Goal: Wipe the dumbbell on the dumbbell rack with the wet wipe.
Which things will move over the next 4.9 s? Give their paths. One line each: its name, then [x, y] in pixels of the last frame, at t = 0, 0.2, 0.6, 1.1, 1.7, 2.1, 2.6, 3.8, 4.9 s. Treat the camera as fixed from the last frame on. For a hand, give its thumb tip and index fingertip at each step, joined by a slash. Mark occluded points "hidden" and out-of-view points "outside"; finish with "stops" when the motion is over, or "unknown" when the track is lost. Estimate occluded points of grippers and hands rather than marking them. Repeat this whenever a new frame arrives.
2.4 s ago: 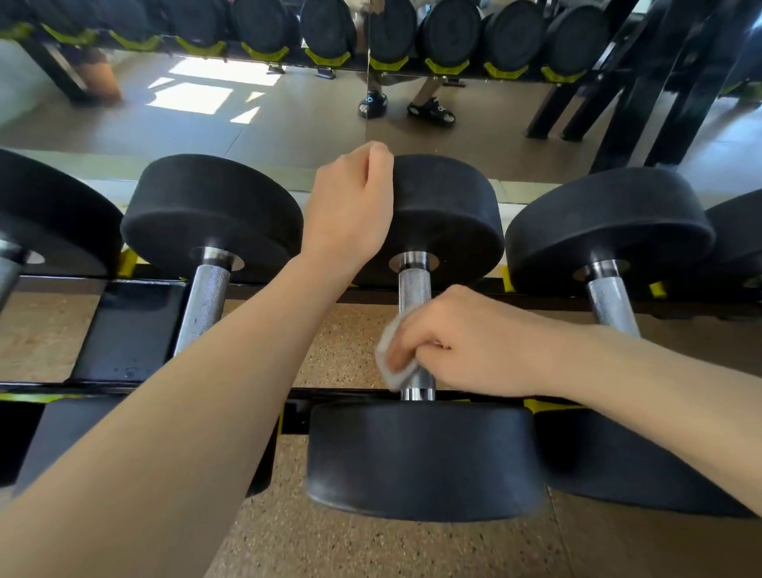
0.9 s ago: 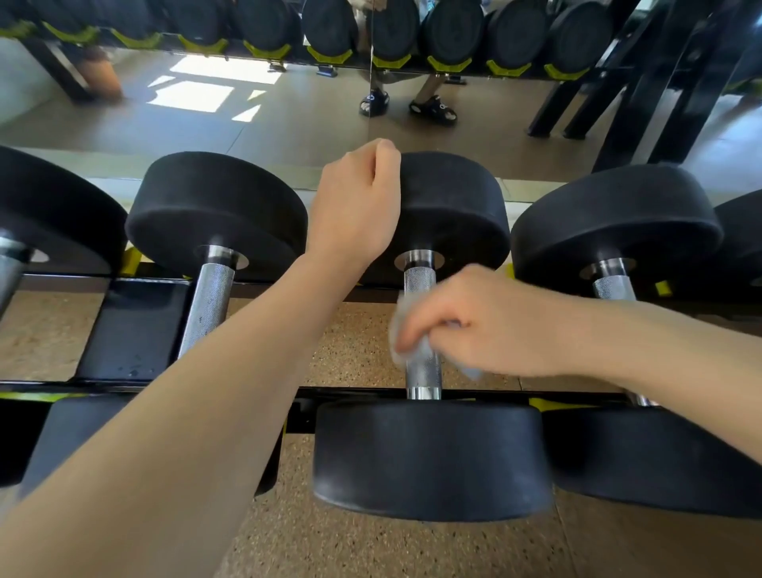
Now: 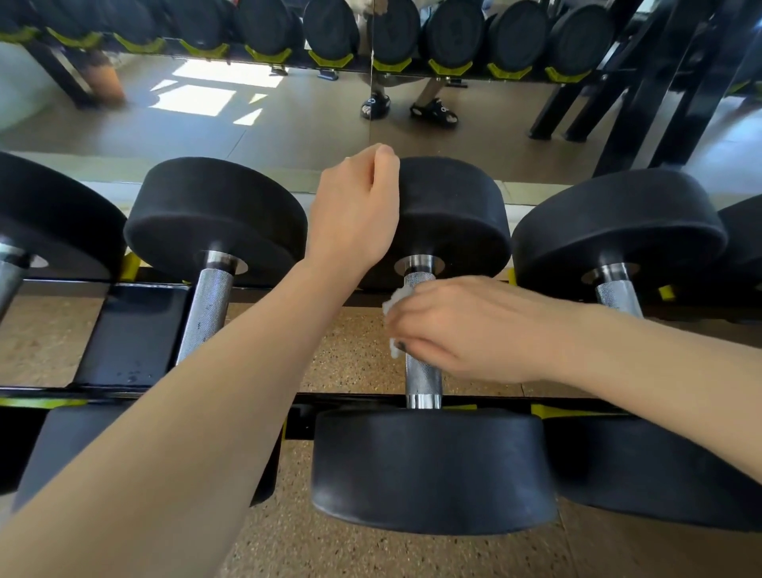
white wet wipe: [396, 310] [398, 300] [455, 321] [471, 381] [404, 358] [442, 393] [471, 390] [411, 302] [173, 269]
left hand: [378, 148]/[384, 193] [377, 149]/[387, 194] [377, 150]/[387, 195] [376, 146]/[390, 191] [377, 148]/[393, 192] [377, 147]/[393, 192] [377, 147]/[385, 195] [381, 141]/[381, 194] [168, 135]/[167, 186]
right hand: [394, 332]/[391, 340] [407, 301]/[398, 294] [449, 307]/[454, 327] [462, 380]/[462, 388] [429, 353]/[397, 371] [465, 379]/[435, 417] [471, 400]/[448, 404] [415, 289]/[391, 302] [174, 293]/[186, 287]

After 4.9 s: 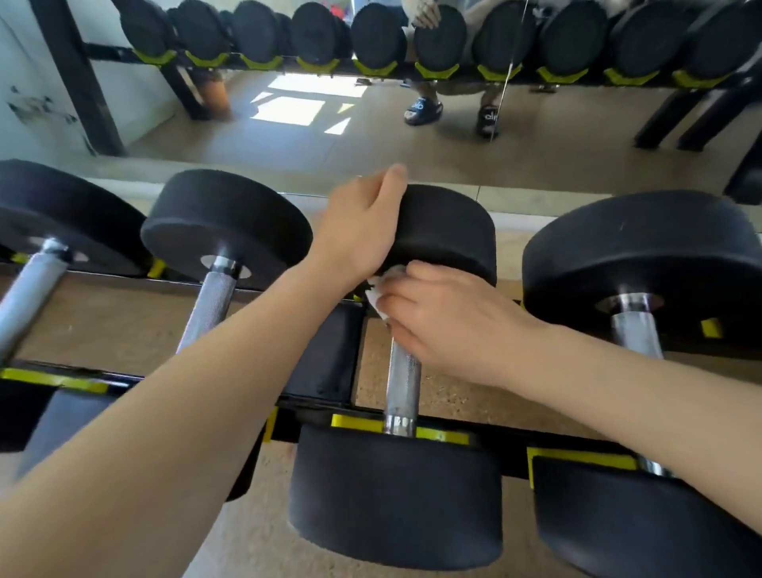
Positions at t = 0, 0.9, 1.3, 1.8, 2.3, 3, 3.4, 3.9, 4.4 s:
white wet wipe: [381, 292] [439, 308] [415, 297] [412, 289] [440, 325] [443, 312] [424, 310] [442, 308] [375, 297]
left hand: [394, 164]/[385, 212] [388, 168]/[395, 213] [388, 167]/[393, 214] [386, 164]/[396, 211] [386, 163]/[400, 208] [387, 164]/[404, 205] [387, 165]/[398, 206] [387, 165]/[404, 206] [387, 164]/[393, 209]
right hand: [389, 318]/[385, 309] [435, 315]/[433, 298] [415, 287]/[396, 264] [441, 347]/[411, 302] [434, 317]/[419, 311] [448, 308]/[434, 309] [421, 303]/[407, 287] [451, 302]/[435, 301] [384, 305]/[363, 300]

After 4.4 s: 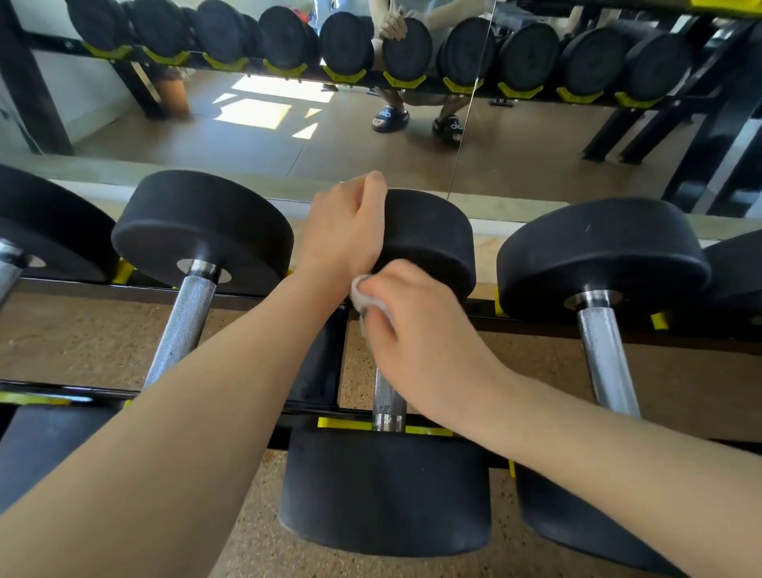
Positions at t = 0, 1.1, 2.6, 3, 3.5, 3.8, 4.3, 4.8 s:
white wet wipe: [364, 298] [368, 358] [426, 366] [367, 412] [389, 418] [381, 406] [368, 387] [412, 376]
right hand: [373, 305]/[352, 301] [398, 382]/[368, 381] [414, 366]/[391, 362] [365, 405]/[342, 408] [389, 401]/[390, 427] [419, 416]/[429, 437] [378, 389]/[373, 401] [418, 354]/[395, 351]

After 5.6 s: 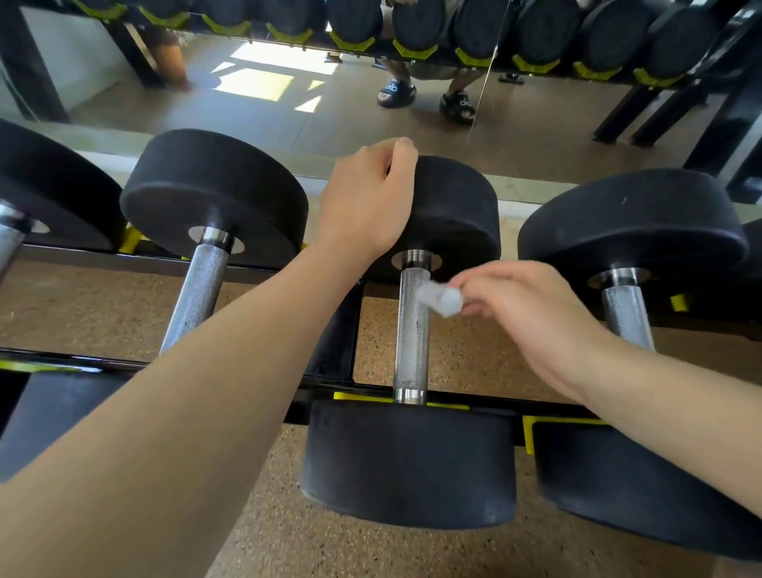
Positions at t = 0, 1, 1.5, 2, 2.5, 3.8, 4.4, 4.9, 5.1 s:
white wet wipe: [441, 298] [362, 374] [246, 260] [153, 268] [165, 271] [183, 260] [173, 254] [209, 253] [233, 258]
left hand: [398, 141]/[407, 192] [400, 133]/[397, 189] [222, 100]/[238, 144] [186, 102]/[225, 149] [165, 103]/[202, 157] [147, 124]/[195, 140] stops
right hand: [455, 290]/[442, 289] [362, 358]/[418, 389] [254, 256]/[253, 263] [190, 297]/[177, 278] [186, 266]/[196, 263] [197, 280]/[189, 261] [184, 262]/[174, 244] [226, 247]/[210, 257] [237, 270]/[210, 263]

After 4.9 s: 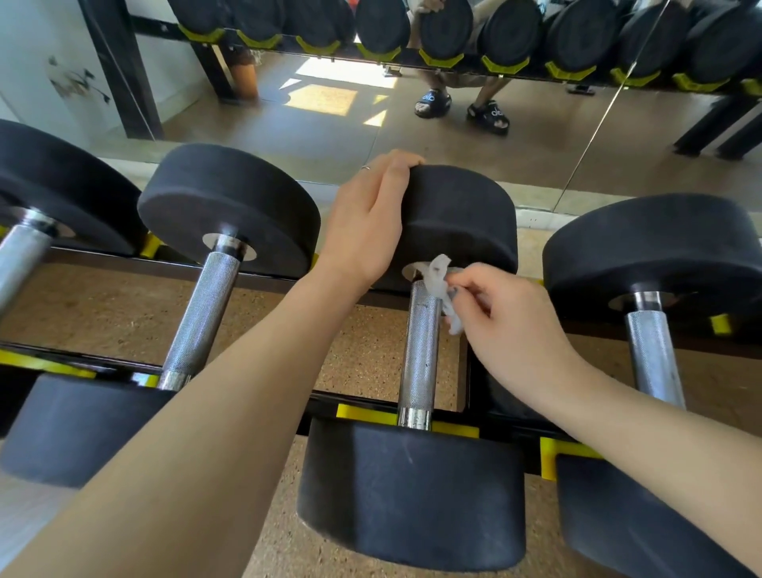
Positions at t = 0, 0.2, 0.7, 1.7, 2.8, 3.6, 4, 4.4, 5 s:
white wet wipe: [439, 290] [444, 293] [448, 300] [405, 398] [454, 411] [432, 398] [430, 308] [394, 351] [418, 305]
right hand: [458, 285]/[440, 294] [450, 305]/[418, 297] [448, 279]/[427, 297] [391, 395]/[462, 420] [439, 397]/[440, 415] [425, 402]/[413, 405] [432, 310]/[407, 287] [406, 361]/[380, 348] [433, 314]/[399, 310]

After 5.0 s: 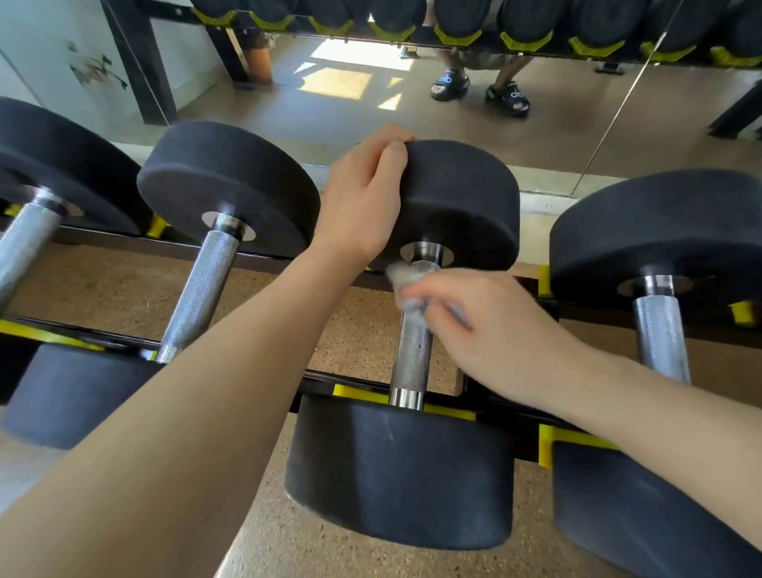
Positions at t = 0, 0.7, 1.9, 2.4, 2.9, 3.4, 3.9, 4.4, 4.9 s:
white wet wipe: [412, 286] [428, 346] [457, 296] [383, 304] [384, 351] [240, 260] [186, 244] [202, 248] [223, 246]
left hand: [390, 145]/[419, 164] [390, 146]/[423, 160] [392, 143]/[423, 158] [393, 143]/[415, 167] [400, 138]/[415, 168] [289, 80]/[312, 124] [159, 119]/[188, 160] [155, 119]/[185, 164] [151, 122]/[189, 162]
right hand: [427, 295]/[393, 290] [438, 347]/[412, 348] [448, 295]/[431, 271] [434, 315]/[395, 323] [422, 351]/[377, 369] [268, 269]/[208, 235] [236, 267]/[194, 230] [228, 277]/[213, 236] [214, 289]/[219, 270]

